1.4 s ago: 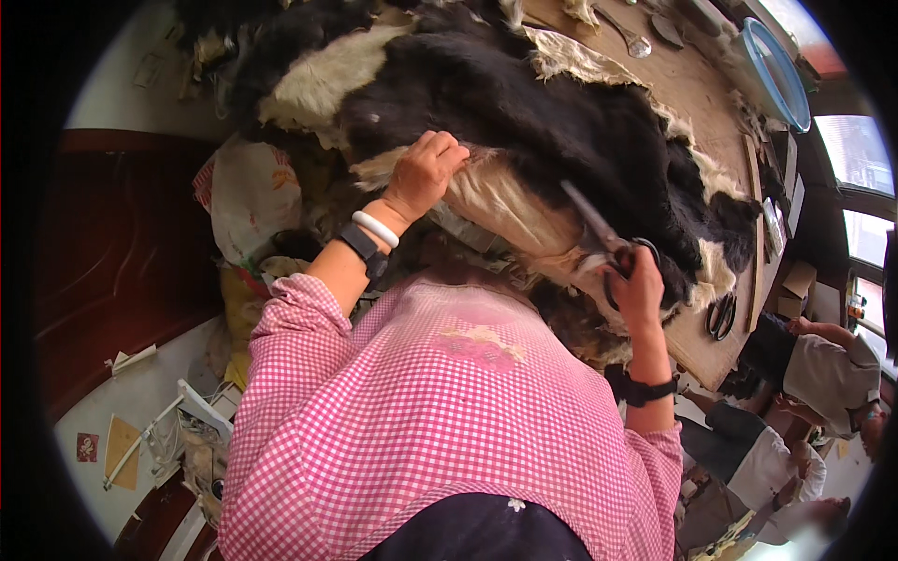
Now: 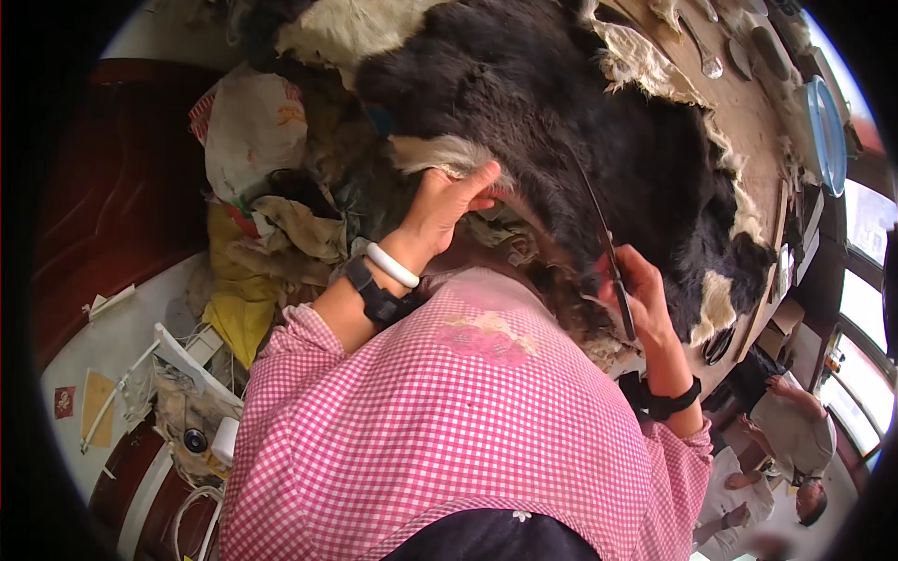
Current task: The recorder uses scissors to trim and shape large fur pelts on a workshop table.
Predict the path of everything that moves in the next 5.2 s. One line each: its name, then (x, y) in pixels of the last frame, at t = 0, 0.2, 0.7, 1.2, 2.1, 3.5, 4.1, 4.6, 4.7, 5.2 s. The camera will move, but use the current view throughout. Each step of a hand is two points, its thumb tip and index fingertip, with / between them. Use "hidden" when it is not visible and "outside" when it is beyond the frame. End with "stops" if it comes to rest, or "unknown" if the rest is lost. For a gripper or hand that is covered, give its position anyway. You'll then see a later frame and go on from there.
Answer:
large black-handled scissors: (608, 250) (583, 257) (587, 278) (586, 230) (556, 177) (476, 139) (692, 327) (700, 332) (731, 366) (772, 398)
black fur pelt with white patches: (561, 126) (568, 130) (556, 128) (534, 115) (477, 102) (490, 76) (619, 175) (670, 229) (686, 243) (709, 302)
left hand: (493, 168)/(493, 167) (500, 176)/(501, 174) (496, 180)/(499, 186) (493, 183)/(496, 188) (485, 199)/(487, 192) (435, 221)/(407, 186) (395, 94)/(385, 79) (626, 99)/(664, 58) (626, 86)/(650, 57) (667, 257)/(737, 235)
right hand: (594, 285)/(606, 275) (598, 273)/(576, 281) (606, 300)/(582, 308) (587, 251)/(602, 261) (558, 200)/(589, 192) (447, 172)/(491, 178) (671, 335)/(677, 347) (693, 318)/(697, 321) (707, 352)/(712, 359) (746, 390)/(749, 384)

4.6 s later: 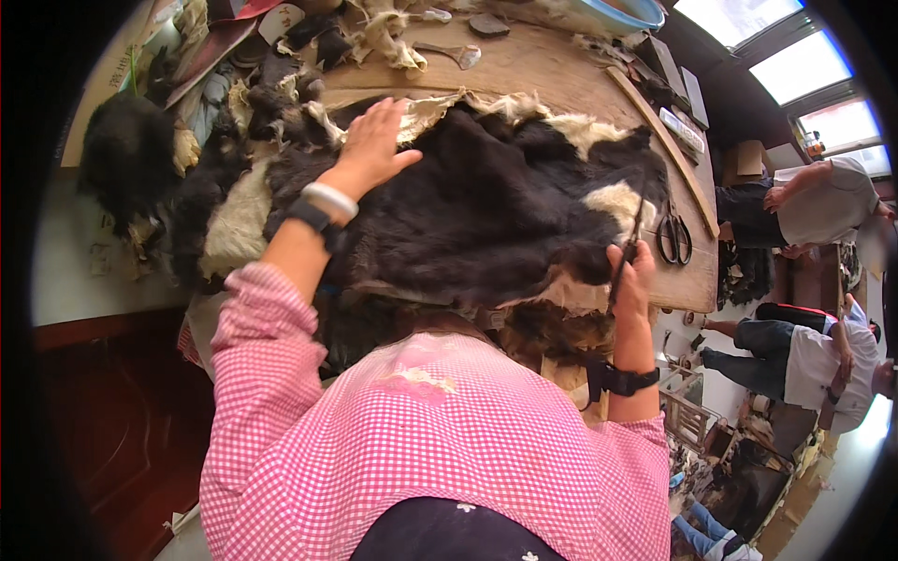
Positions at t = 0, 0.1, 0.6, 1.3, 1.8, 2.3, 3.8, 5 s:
large black-handled scissors: (630, 248) (673, 247) (715, 231) (544, 202) (425, 224) (415, 240) (602, 230) (609, 267)
black fur pelt with white patches: (470, 210) (484, 208) (482, 235) (413, 103) (203, 148) (187, 183) (429, 193) (452, 189)
left hand: (413, 151)/(406, 102) (413, 140)/(408, 106) (517, 225)/(548, 156) outside unknown
right hand: (611, 244)/(620, 244) (639, 258)/(652, 258) (677, 251)/(682, 244) (516, 236)/(520, 199) (416, 295)/(429, 241) (397, 279)/(399, 240) (603, 254)/(616, 243) (596, 281)/(613, 277)

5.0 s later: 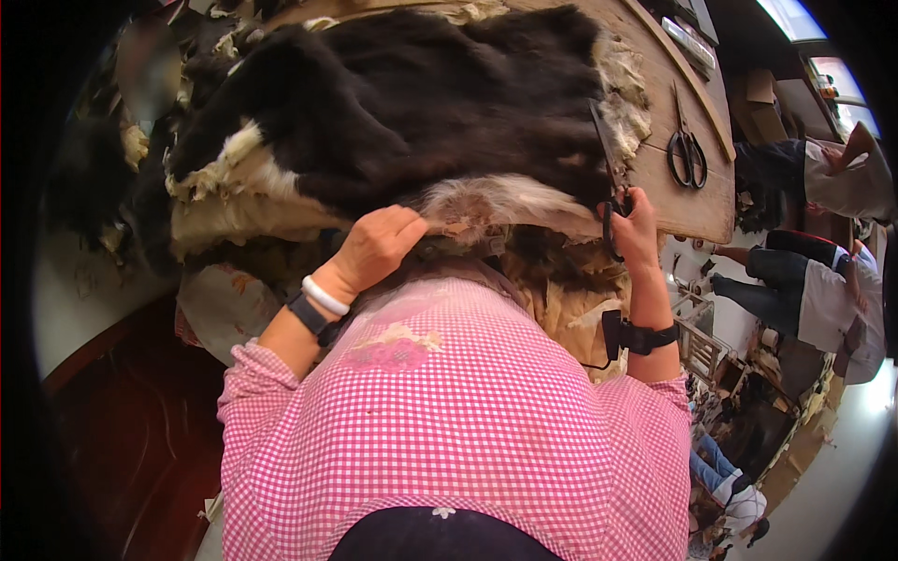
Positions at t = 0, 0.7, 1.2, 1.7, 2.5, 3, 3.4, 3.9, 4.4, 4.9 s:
large black-handled scissors: (615, 189) (595, 229) (562, 246) (579, 247) (548, 250) (559, 207) (579, 196) (536, 303) (499, 263) (499, 253)
black fur pelt with white patches: (414, 112) (429, 122) (417, 116) (414, 132) (401, 132) (410, 131) (418, 125) (406, 145) (400, 136) (400, 137)
left hand: (412, 237)/(422, 227) (406, 245)/(416, 241) (478, 214)/(478, 160) (457, 245)/(469, 234) (412, 232)/(419, 227) (438, 236)/(452, 229) (466, 218)/(473, 218) (467, 233)/(471, 229) (471, 234)/(474, 242) (475, 244)/(474, 251)
right hand: (600, 205)/(619, 201) (579, 249)/(597, 243) (551, 257)/(567, 267) (573, 279)/(561, 262) (550, 278)/(550, 270) (568, 228)/(555, 230) (587, 217)/(561, 221) (544, 326)/(533, 324) (509, 286)/(496, 294) (507, 258)/(508, 291)

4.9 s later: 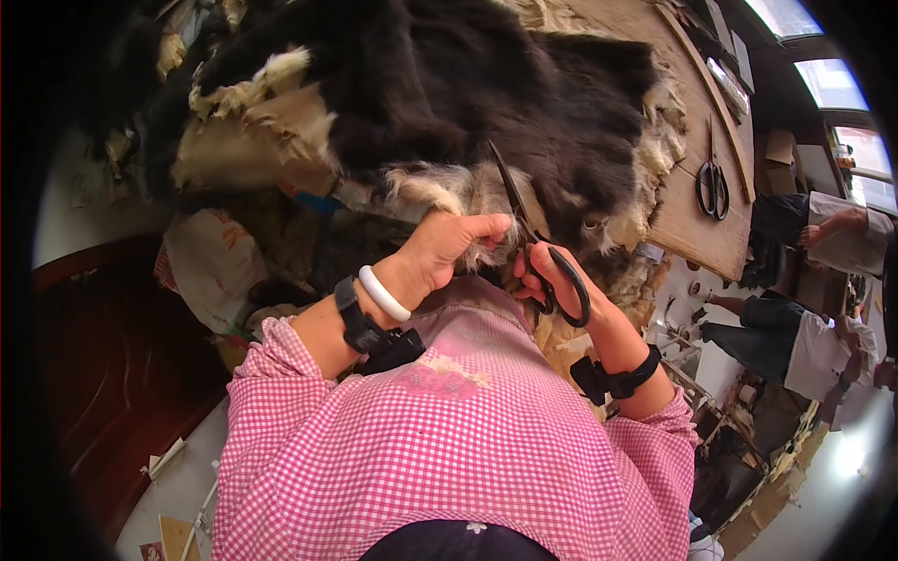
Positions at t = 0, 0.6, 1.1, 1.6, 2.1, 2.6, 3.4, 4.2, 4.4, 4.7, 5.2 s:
large black-handled scissors: (528, 236) (583, 230) (594, 197) (549, 167) (540, 153) (487, 157) (473, 170) (494, 168) (611, 180) (668, 262) (639, 265)
black fur pelt with white patches: (456, 91) (467, 104) (459, 98) (444, 95) (435, 94) (425, 99) (419, 97) (443, 89) (443, 89) (489, 101) (509, 38)
grey-white fur scrap: hidden (450, 203) (440, 202) (436, 209) (419, 214) (428, 223) (419, 240) (386, 263) hidden hidden hidden
left hand: (505, 220)/(503, 228) (468, 217)/(472, 197) (460, 219)/(458, 192) (462, 227)/(457, 201) (413, 219)/(412, 208) (413, 241)/(418, 232) (402, 235)/(402, 227) (371, 238)/(354, 221) (355, 143)/(316, 124) (401, 47)/(399, 50) (490, 60)/(455, 35)
right hand: (538, 240)/(527, 279) (592, 242)/(609, 245) (618, 199)/(616, 222) (555, 186)/(580, 183) (564, 149)/(577, 163) (502, 157)/(532, 166) (488, 187)/(516, 160) (494, 206)/(536, 189) (599, 194)/(614, 212) (656, 273)/(655, 287) (624, 279)/(630, 290)

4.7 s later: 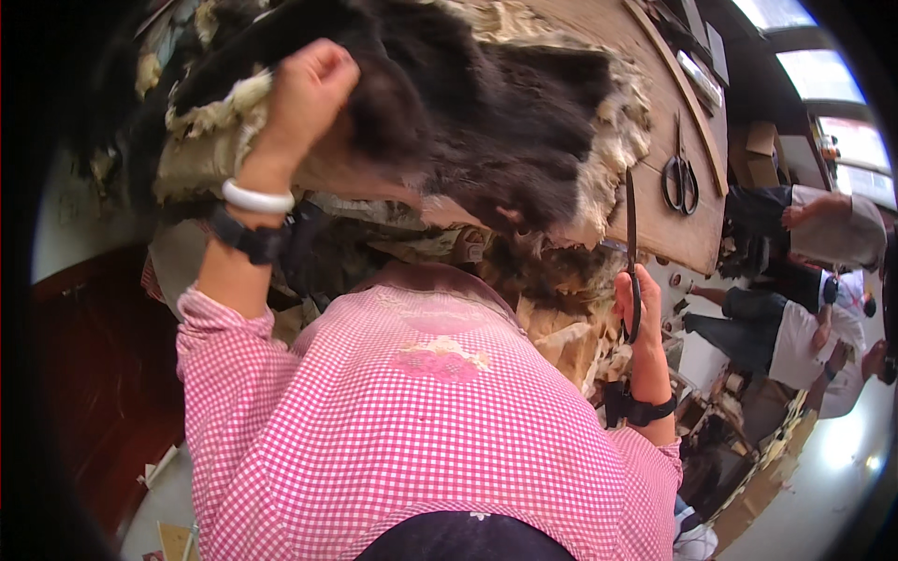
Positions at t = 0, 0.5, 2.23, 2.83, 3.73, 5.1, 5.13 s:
large black-handled scissors: (631, 259) (602, 264) (561, 217) (498, 153) (524, 326) (454, 329) (453, 328)
black fur pelt with white patches: (442, 112) (464, 46) (425, 121) (432, 111) (442, 133) (434, 150) (434, 152)
left hand: (355, 66)/(353, 68) (443, 70)/(412, 46) (401, 219)/(411, 195) (416, 242)/(426, 203) (406, 265)/(429, 240) (401, 287)/(410, 251) (402, 287)/(410, 252)
right hand: (618, 272)/(619, 285) (585, 278)/(594, 288) (519, 226)/(537, 229) (468, 185)/(488, 176) (535, 348)/(519, 339) (466, 368)/(447, 343) (465, 365)/(446, 342)

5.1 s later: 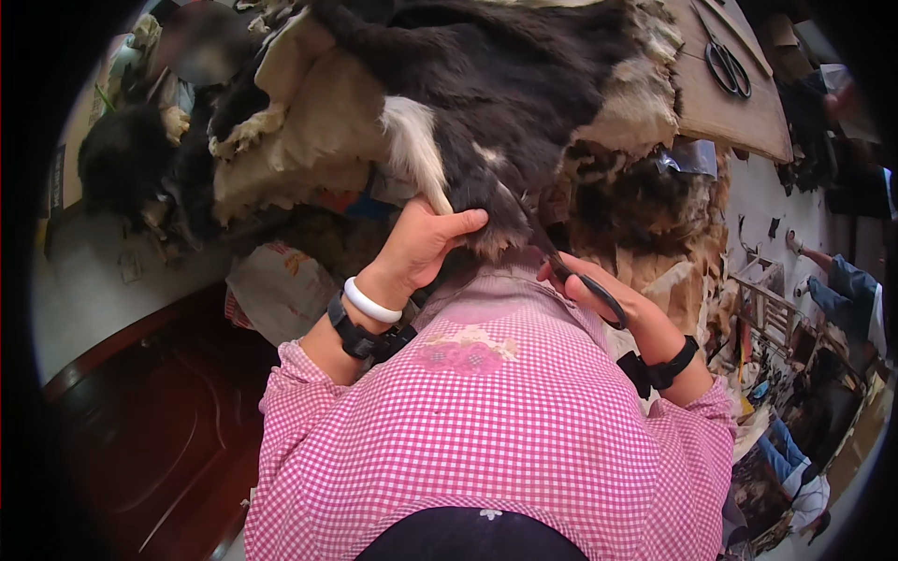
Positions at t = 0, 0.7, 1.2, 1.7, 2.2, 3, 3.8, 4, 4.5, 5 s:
large black-handled scissors: (551, 255) (585, 257) (556, 228) (558, 197) (545, 201) (523, 181) (559, 237) (533, 217) (538, 221) (675, 150)
black fur pelt with white patches: (477, 77) (474, 64) (471, 67) (467, 71) (476, 74) (479, 71) (473, 75) (474, 78) (476, 75) (476, 24)
left hand: (485, 214)/(485, 182) (476, 206)/(478, 185) (464, 189)/(463, 167) (461, 196)/(458, 170) (470, 200)/(469, 175) (466, 206)/(467, 177) (476, 201)/(481, 181) (482, 205)/(485, 176) (479, 205)/(479, 179) (437, 61)/(450, 49)
right hand: (572, 286)/(548, 280) (590, 278)/(587, 282) (568, 245)/(568, 259) (565, 211)/(585, 235) (552, 209)/(566, 238) (533, 187)/(542, 228) (577, 250)/(554, 265) (538, 226)/(529, 245) (542, 224)/(543, 266) (677, 166)/(682, 184)

